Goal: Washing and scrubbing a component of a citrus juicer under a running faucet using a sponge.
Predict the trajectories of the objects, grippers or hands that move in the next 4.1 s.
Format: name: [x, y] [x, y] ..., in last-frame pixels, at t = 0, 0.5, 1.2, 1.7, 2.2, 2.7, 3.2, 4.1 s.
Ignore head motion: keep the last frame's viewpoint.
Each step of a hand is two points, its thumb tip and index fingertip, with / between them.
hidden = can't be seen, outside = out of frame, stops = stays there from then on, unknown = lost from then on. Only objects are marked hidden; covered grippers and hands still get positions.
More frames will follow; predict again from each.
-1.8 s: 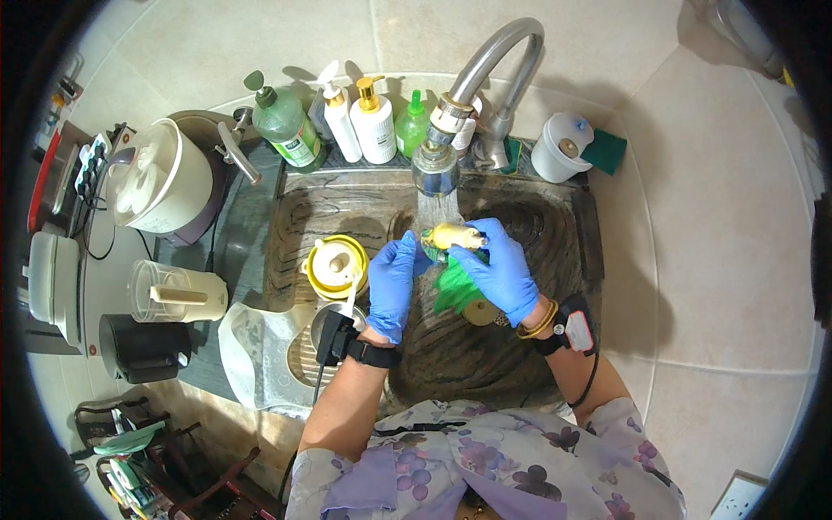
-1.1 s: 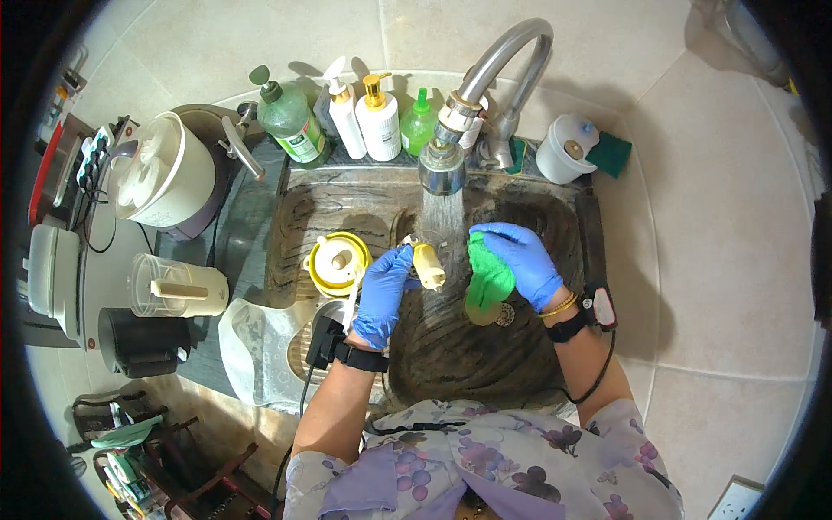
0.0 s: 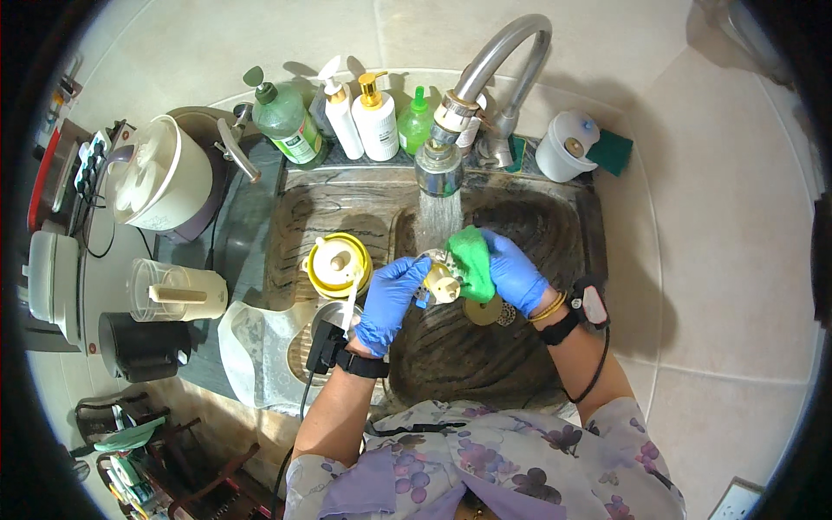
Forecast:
cream plastic spindle with perforated metal disc: [439, 277] [446, 278] [440, 272] [437, 269] [443, 276] [423, 261] [429, 254] [425, 248]
green scrubbing cloth: [472, 261] [467, 270] [482, 276] [475, 267] [462, 263] [476, 275] [451, 271] [461, 274]
left hand: [425, 262]/[431, 273] [430, 264]/[439, 268] [422, 259]/[436, 264] [418, 257]/[433, 256] [425, 258]/[436, 262] [405, 255]/[422, 249] [407, 254]/[421, 247] [408, 249]/[424, 238]
right hand: [465, 246]/[456, 245] [456, 261]/[457, 261] [470, 257]/[460, 250] [464, 252]/[455, 254] [457, 260]/[457, 255] [476, 246]/[463, 245] [458, 277]/[451, 264] [452, 248]/[445, 240]

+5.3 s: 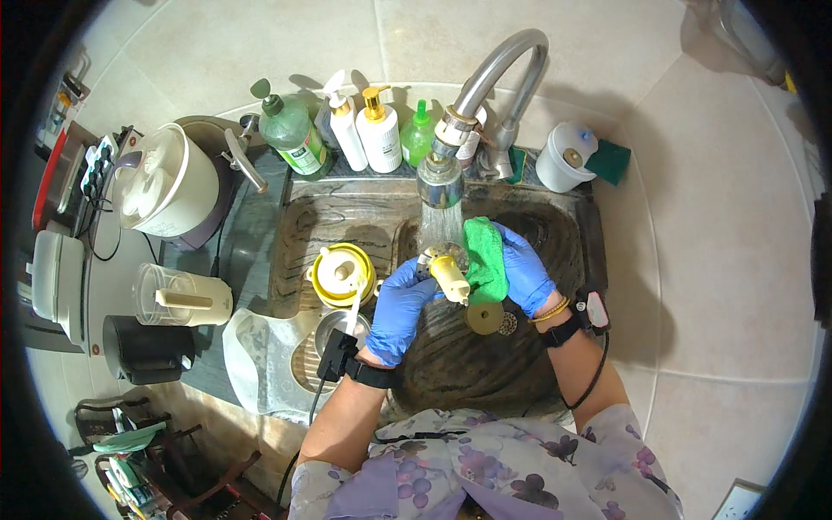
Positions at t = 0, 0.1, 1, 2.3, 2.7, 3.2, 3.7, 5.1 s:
cream plastic spindle with perforated metal disc: [445, 272] [446, 270] [447, 280] [458, 288] [451, 272] [437, 246] [432, 240] [451, 249]
green scrubbing cloth: [485, 260] [484, 262] [477, 270] [473, 283] [480, 275] [477, 282] [478, 266] [478, 291]
left hand: [436, 279]/[440, 262] [435, 279]/[437, 264] [430, 278]/[438, 278] [444, 282]/[448, 281] [434, 271]/[441, 268] [423, 255]/[425, 242] [415, 253]/[415, 243] [440, 270]/[430, 236]
right hand: [486, 233]/[473, 226] [484, 235]/[471, 228] [470, 250]/[462, 250] [462, 264]/[461, 264] [482, 240]/[472, 244] [477, 263]/[468, 241] [495, 243]/[476, 240] [479, 249]/[467, 246]

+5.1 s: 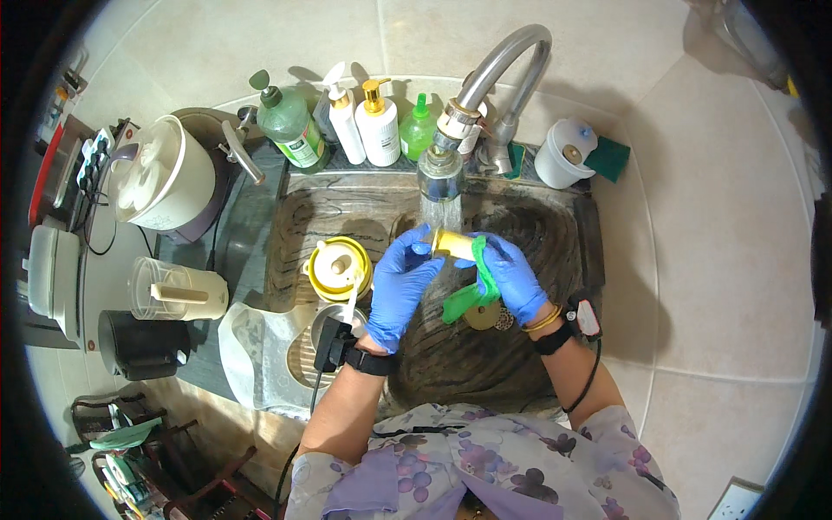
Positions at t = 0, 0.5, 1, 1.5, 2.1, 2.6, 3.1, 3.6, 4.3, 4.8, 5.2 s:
cream plastic spindle with perforated metal disc: [449, 243] [475, 255] [469, 274] [454, 265] [460, 255] [467, 260] [460, 250] [448, 267] [436, 247] [440, 252] [423, 243]
green scrubbing cloth: [476, 286] [491, 291] [476, 313] [482, 299] [481, 296] [483, 295] [484, 284] [475, 260] [474, 249] [466, 287] [465, 266]
left hand: [438, 264]/[428, 230] [421, 259]/[422, 248] [444, 271]/[450, 275] [436, 256]/[441, 255] [422, 238]/[439, 245] [444, 242]/[451, 247] [448, 252]/[457, 254] [441, 265]/[443, 259] [420, 246]/[426, 244] [420, 251]/[427, 247] [407, 248]/[412, 245]
right hand: [477, 244]/[464, 241] [509, 246]/[486, 248] [490, 258]/[465, 257] [495, 254]/[473, 268] [490, 248]/[473, 262] [489, 248]/[474, 257] [493, 240]/[475, 249] [471, 242]/[472, 237] [469, 233]/[475, 225] [459, 256]/[467, 250] [457, 241]/[463, 249]

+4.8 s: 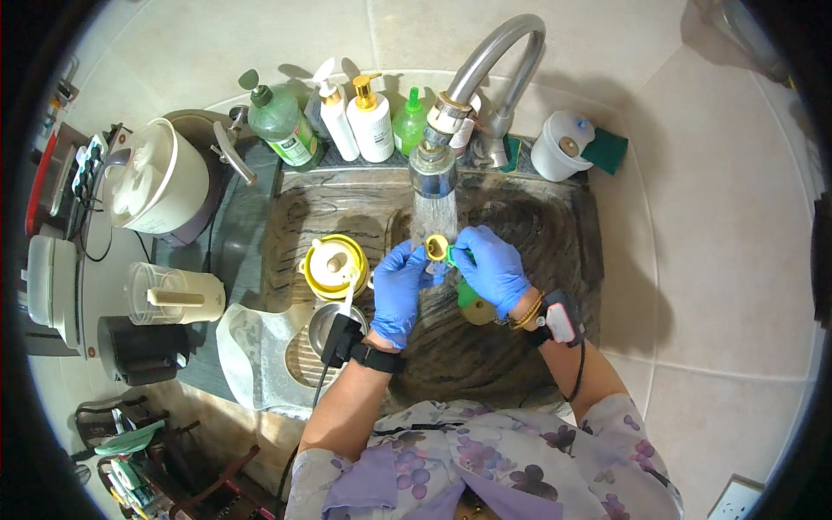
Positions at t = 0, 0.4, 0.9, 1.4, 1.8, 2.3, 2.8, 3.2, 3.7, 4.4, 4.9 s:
cream plastic spindle with perforated metal disc: [437, 248] [419, 239] [434, 248] [406, 252] [415, 251] [426, 249] [429, 246] [438, 244] [437, 262] [442, 278] [443, 273]
green scrubbing cloth: [464, 283] [462, 262] [457, 280] [468, 281] [457, 265] [457, 272] [459, 286] [468, 264] [464, 286] [458, 271] [475, 257]
left hand: [416, 248]/[423, 244] [403, 245]/[408, 242] [419, 249]/[426, 248] [394, 254]/[400, 260] [403, 259]/[409, 264] [411, 260]/[419, 260] [424, 261]/[425, 251] [400, 247]/[409, 242] [429, 269]/[427, 253] [434, 279]/[431, 269] [428, 274]/[429, 265]
right hand: [456, 252]/[464, 246] [453, 237]/[460, 245] [446, 250]/[453, 260] [466, 235]/[460, 238] [451, 242]/[443, 238] [445, 243]/[447, 250] [449, 248]/[447, 246] [460, 246]/[457, 237] [458, 260]/[456, 251] [452, 263]/[445, 254] [464, 245]/[468, 235]

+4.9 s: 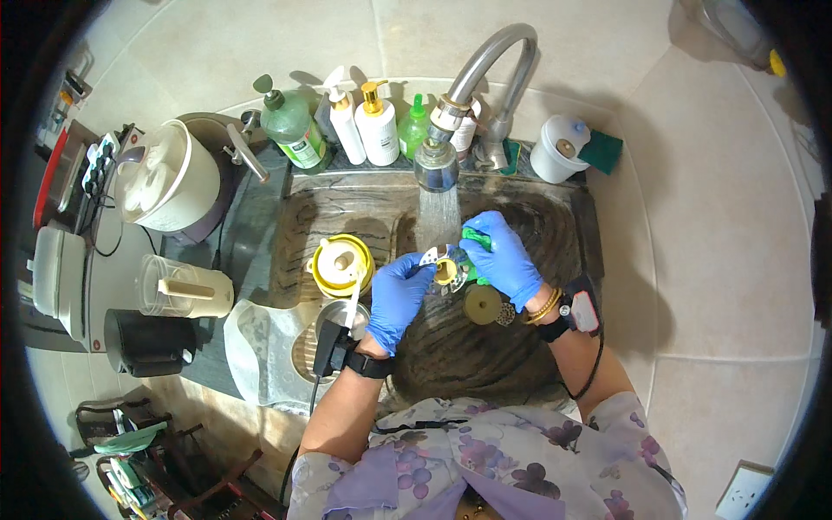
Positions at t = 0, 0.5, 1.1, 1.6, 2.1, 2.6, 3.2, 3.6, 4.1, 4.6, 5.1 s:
cream plastic spindle with perforated metal disc: [446, 269] [447, 271] [438, 262] [442, 251] [436, 252] [442, 237] [448, 245] [447, 246] [450, 244] [447, 234] [435, 248]
green scrubbing cloth: [476, 252] [459, 282] [471, 265] [462, 270] [471, 234] [454, 279] [466, 276] [475, 273] [469, 275] [469, 270] [461, 250]
left hand: [432, 270]/[433, 261] [437, 265]/[439, 259] [421, 262]/[424, 255] [431, 249]/[432, 243] [422, 250]/[424, 246] [409, 238]/[418, 236] [431, 245]/[435, 246] [428, 246]/[432, 248] [434, 256]/[435, 244] [442, 260]/[444, 249] [426, 260]/[429, 264]
right hand: [465, 241]/[469, 231] [454, 258]/[448, 250] [477, 252]/[474, 247] [454, 236]/[452, 234] [473, 230]/[475, 225] [460, 234]/[458, 229] [464, 240]/[463, 235] [464, 240]/[465, 233] [467, 238]/[466, 231] [468, 231]/[465, 229] [455, 233]/[455, 229]

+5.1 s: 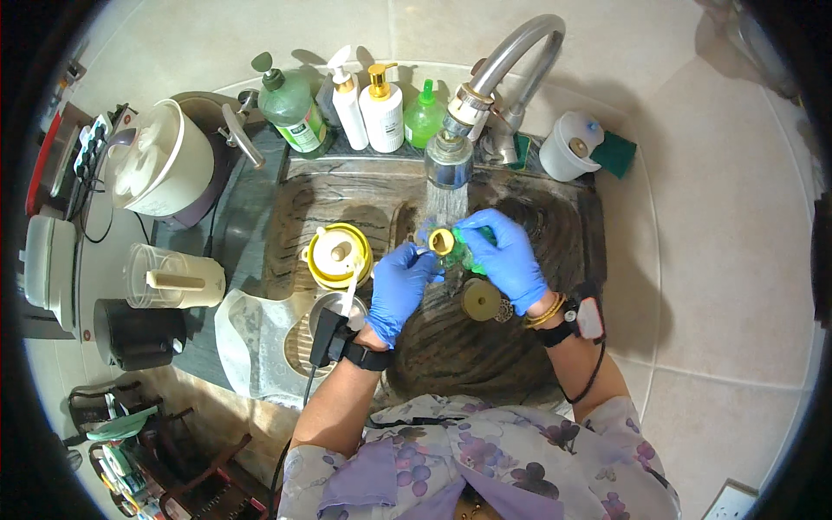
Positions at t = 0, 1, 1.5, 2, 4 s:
cream plastic spindle with perforated metal disc: [441, 243] [444, 243] [441, 240] [437, 241] [443, 222]
green scrubbing cloth: [469, 248] [463, 278] [475, 236] [455, 279] [487, 274]
left hand: [431, 255]/[433, 259] [438, 253]/[442, 260] [433, 252]/[437, 258] [444, 259]/[440, 260] [435, 236]/[430, 220]
right hand: [464, 231]/[464, 226] [464, 248]/[468, 242] [476, 232]/[477, 224] [452, 250]/[450, 246] [480, 234]/[478, 229]

